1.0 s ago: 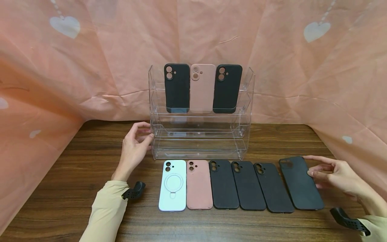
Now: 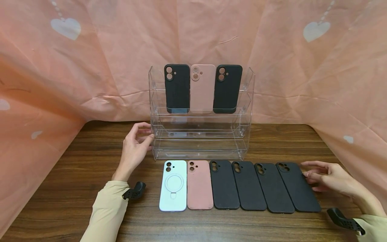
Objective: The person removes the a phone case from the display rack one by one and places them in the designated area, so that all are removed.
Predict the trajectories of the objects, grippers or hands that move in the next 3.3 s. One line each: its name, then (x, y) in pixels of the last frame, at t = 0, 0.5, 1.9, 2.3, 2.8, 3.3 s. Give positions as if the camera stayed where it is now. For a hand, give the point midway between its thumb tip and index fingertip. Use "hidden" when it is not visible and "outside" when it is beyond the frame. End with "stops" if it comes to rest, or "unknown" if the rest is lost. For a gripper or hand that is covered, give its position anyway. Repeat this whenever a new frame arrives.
left hand: (156, 130) (156, 130) (156, 130) (154, 125) (157, 107) (168, 88)
right hand: (307, 170) (304, 155) (262, 133) (255, 132) (252, 129) (252, 129)

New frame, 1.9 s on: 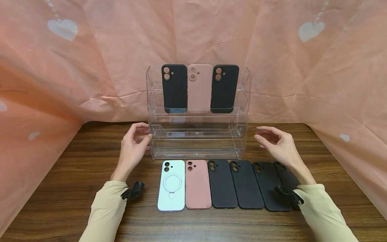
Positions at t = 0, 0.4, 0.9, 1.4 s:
left hand: (154, 130) (152, 125) (155, 107) (165, 88)
right hand: (260, 132) (252, 131) (249, 129) (249, 128)

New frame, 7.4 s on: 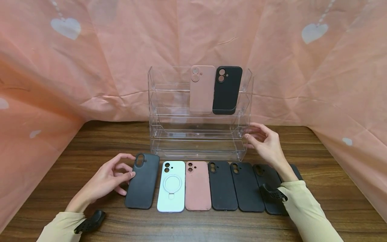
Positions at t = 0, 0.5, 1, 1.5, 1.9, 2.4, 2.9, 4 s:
black phone case: (143, 181) (145, 183) (146, 185) (147, 185) (147, 186) stops
left hand: (139, 167) (142, 169) (144, 170) (146, 173) (145, 174) (144, 168) (156, 130) (195, 86)

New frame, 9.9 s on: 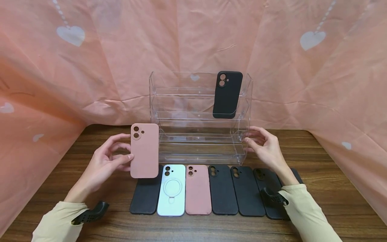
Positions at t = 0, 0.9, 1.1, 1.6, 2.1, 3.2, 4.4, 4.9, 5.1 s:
pink phone case: (145, 151) (128, 164) (124, 167) (122, 178) (121, 184) (122, 186) (126, 187) stops
left hand: (136, 146) (121, 156) (118, 159) (118, 169) (118, 174) (121, 182) (126, 150) (146, 132) (155, 128)

